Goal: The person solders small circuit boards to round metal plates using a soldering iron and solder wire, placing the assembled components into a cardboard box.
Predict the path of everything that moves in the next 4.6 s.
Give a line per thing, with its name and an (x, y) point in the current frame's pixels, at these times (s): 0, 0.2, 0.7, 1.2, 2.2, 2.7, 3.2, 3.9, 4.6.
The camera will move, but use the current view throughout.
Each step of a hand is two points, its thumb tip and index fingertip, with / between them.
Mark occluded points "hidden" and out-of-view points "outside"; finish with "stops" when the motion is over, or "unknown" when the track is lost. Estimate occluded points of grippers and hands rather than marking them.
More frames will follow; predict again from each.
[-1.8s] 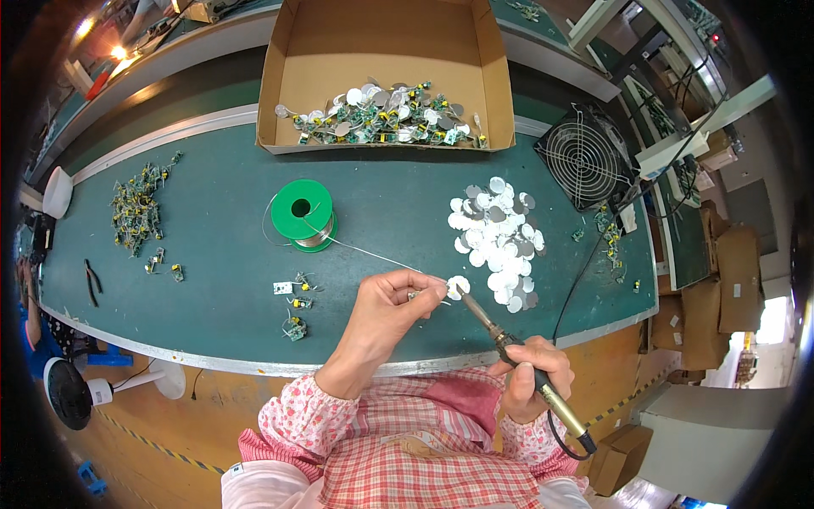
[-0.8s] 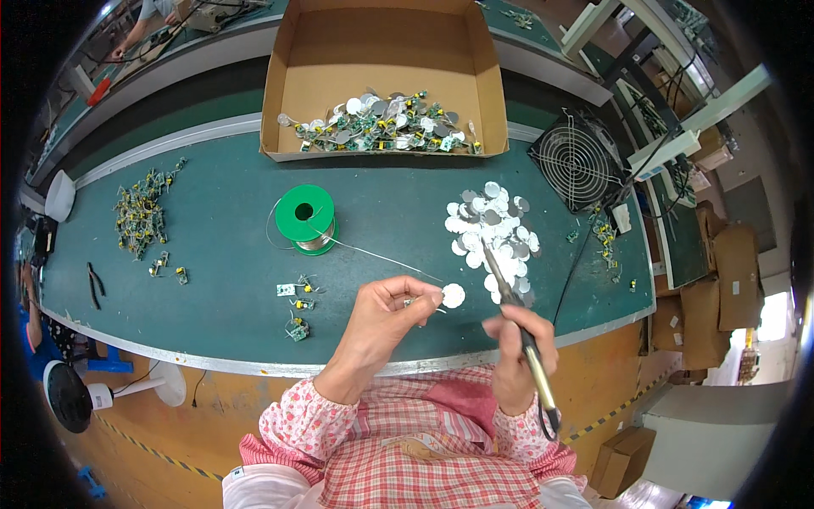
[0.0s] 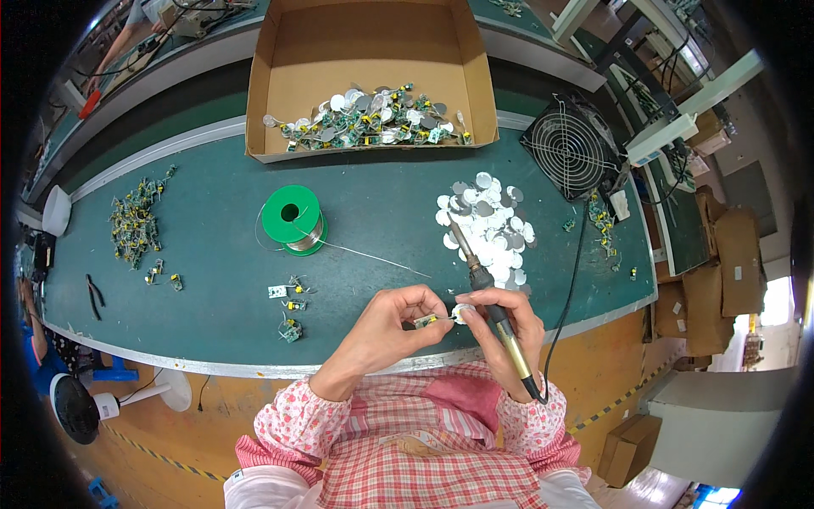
soldering iron: (490, 299) (491, 299) (513, 318) (502, 352) (519, 326) (512, 317) (480, 310) (512, 324) (491, 275)
small green circuit board: (425, 321) (426, 322) (407, 293) (399, 286) hidden hidden hidden hidden hidden
round white metal plate: (462, 313) (463, 314) (442, 280) (438, 267) hidden hidden hidden hidden hidden
small green circuit board: (279, 291) (279, 291) (279, 291) (279, 291) (279, 291) (355, 304) (427, 313) (456, 332) (426, 326)
left hand: (448, 322)/(442, 320) (449, 325)/(443, 319) (431, 295)/(431, 291) (428, 281)/(428, 275) (352, 124)/(332, 99) (313, 293)/(309, 275) (427, 303)/(420, 299) (461, 341)/(464, 313) (433, 323)/(430, 315)
right hand: (466, 309)/(474, 292) (467, 313)/(476, 296) (492, 324)/(505, 311) (493, 353)/(494, 342) (515, 325)/(513, 315) (506, 319)/(503, 310) (442, 320)/(462, 303) (475, 336)/(489, 325) (477, 279)/(484, 265)

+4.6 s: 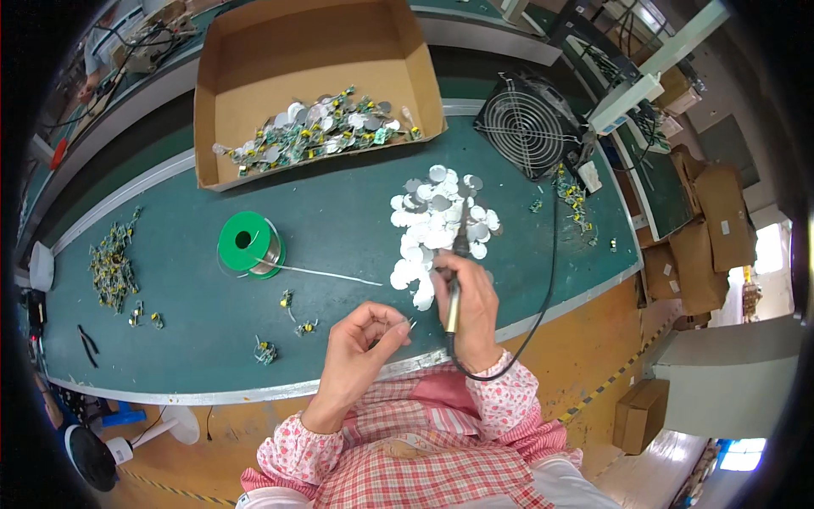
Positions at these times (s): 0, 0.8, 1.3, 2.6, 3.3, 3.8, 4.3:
soldering iron: (458, 270) (449, 296) (443, 303) hidden (485, 316) (470, 358) (460, 358)
small green circuit board: (399, 331) (392, 333) (385, 326) (394, 331) (371, 307) (367, 305) (363, 302)
round white metal plate: hidden (420, 298) (415, 313) (428, 323) (408, 293) (404, 288) (399, 283)
left hand: (404, 327)/(399, 320) (397, 321)/(393, 320) (390, 319)/(387, 317) (413, 326)/(415, 317) (393, 296)/(396, 291) unknown
right hand: (446, 276)/(449, 261) (424, 310)/(433, 297) (419, 318)/(428, 302) unknown

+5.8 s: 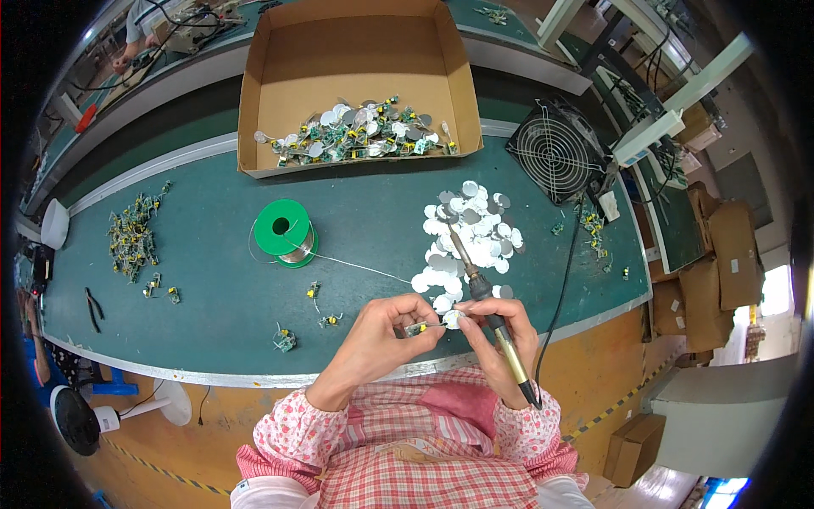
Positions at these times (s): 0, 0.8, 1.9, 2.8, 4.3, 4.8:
soldering iron: (488, 309) (508, 358) (508, 322) (490, 309) (485, 250) (463, 270)
small green circuit board: (416, 328) (389, 300) (399, 329) hidden hidden hidden
round white metal plate: (453, 319) (424, 278) (440, 312) hidden hidden hidden
left hand: (436, 333)/(432, 326) (416, 292)/(416, 287) (424, 324)/(426, 317) (309, 305)/(286, 289) (323, 245)/(284, 206) (385, 280)/(391, 257)
right hand: (464, 319)/(474, 304) (502, 356)/(499, 344) (504, 321)/(505, 311) (477, 299)/(477, 291) (463, 264)/(468, 252) (430, 290)/(453, 251)

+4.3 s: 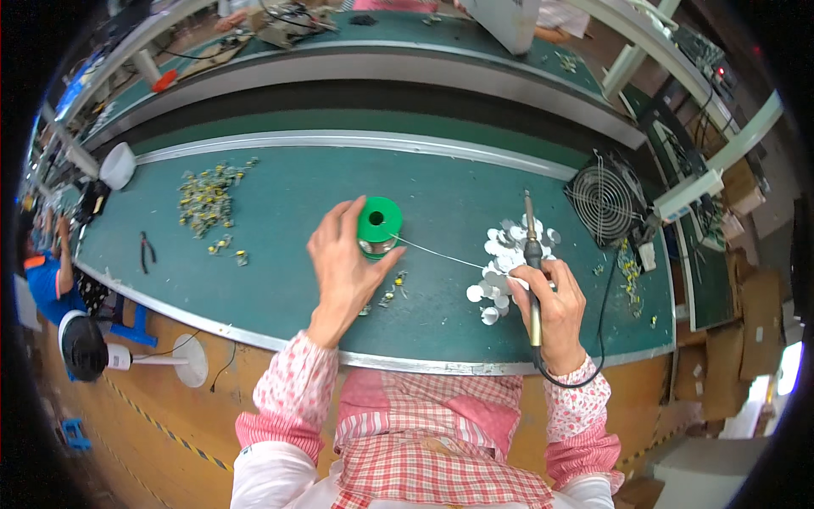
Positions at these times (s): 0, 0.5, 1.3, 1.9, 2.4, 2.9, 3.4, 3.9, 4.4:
soldering iron: (534, 274) (511, 292) (548, 237) (632, 348) (669, 382) (573, 349) (550, 334) (544, 329) (511, 328)
shallow cardboard box: (504, 22) (504, 22) (504, 22) (504, 22) (504, 22) (504, 22) (383, 97) (456, 112) (462, 112)
left hand: (396, 245)/(369, 204) (448, 283)/(460, 262) (491, 353)/(503, 288) (540, 329)/(553, 302) (606, 322)/(619, 297) (402, 298)/(402, 285) (304, 162)/(317, 151) (410, 159)/(402, 132) (398, 286)/(399, 272)
right hand: (514, 283)/(521, 272) (478, 305)/(506, 273) (533, 247)/(541, 224) (610, 349)/(620, 338) (655, 378)/(662, 371) (560, 348)/(566, 338) (542, 329)/(544, 319) (535, 322)/(539, 311) (495, 325)/(498, 316)

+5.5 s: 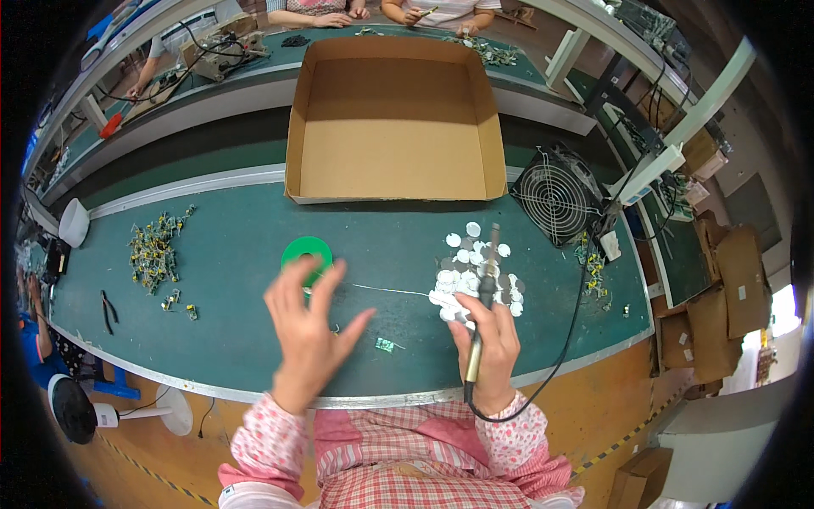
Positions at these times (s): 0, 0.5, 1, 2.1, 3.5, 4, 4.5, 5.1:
soldering iron: (483, 312) (468, 304) (513, 332) (495, 327) (490, 339) (501, 349) (531, 340) (495, 283)
small green circuit board: (385, 345) (385, 345) hidden (457, 300) (462, 345) (464, 363) (438, 348) (422, 329)
left hand: (359, 311)/(339, 268) (319, 282)/(294, 237) (386, 329)/(387, 311) (422, 302)/(438, 280) (457, 342)/(450, 331) (460, 364)/(457, 353) (451, 359)/(452, 350) (437, 330)/(434, 326)
right hand: (453, 320)/(464, 304) (445, 318)/(454, 313) (493, 332)/(499, 329) (474, 332)/(480, 323) (471, 343)/(477, 335) (475, 358)/(490, 347) (505, 337)/(512, 336) (467, 288)/(480, 278)

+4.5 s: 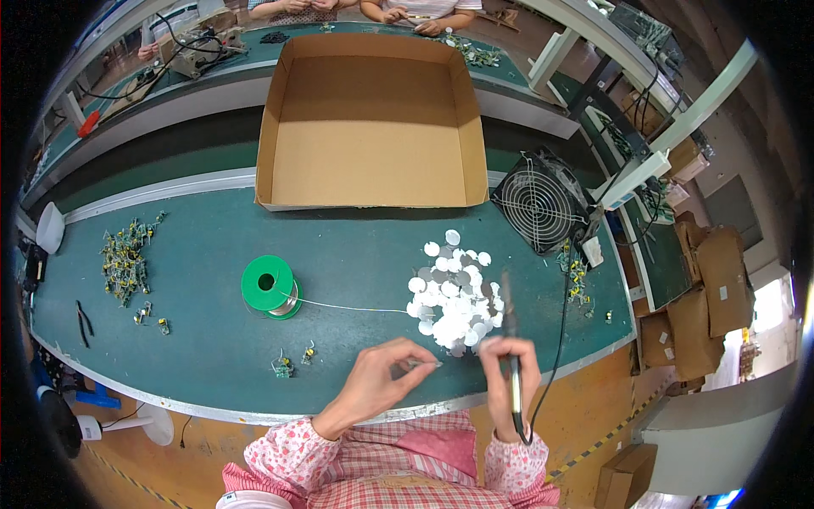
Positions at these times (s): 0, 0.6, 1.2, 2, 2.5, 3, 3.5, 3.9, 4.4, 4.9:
soldering iron: (513, 350) (474, 292) (499, 320) (489, 337) (498, 345) (498, 344) (498, 343) (496, 340) (512, 384) (499, 382)
small green circuit board: (417, 363) (402, 342) (429, 347) (427, 343) (431, 349) (434, 350) (433, 349) (430, 344) hidden hidden
round white metal plate: hidden hidden hidden (454, 343) (462, 344) (462, 347) (461, 345) (459, 338) (453, 323) (449, 322)
left hand: (431, 370)/(431, 361) (415, 341)/(412, 337) (444, 343)/(442, 336) (439, 342)/(441, 337) (445, 347)/(451, 338) (446, 348)/(451, 340) (446, 349)/(450, 343) (443, 339)/(446, 335) (437, 323)/(441, 318) (435, 321)/(440, 316)
right hand: (485, 347)/(493, 346) (445, 297)/(459, 287) (471, 315)/(484, 313) (459, 342)/(477, 331) (465, 346)/(479, 341) (464, 350)/(478, 344) (463, 349)/(478, 345) (470, 343)/(483, 330) (506, 379)/(519, 371) (489, 373)/(501, 367)

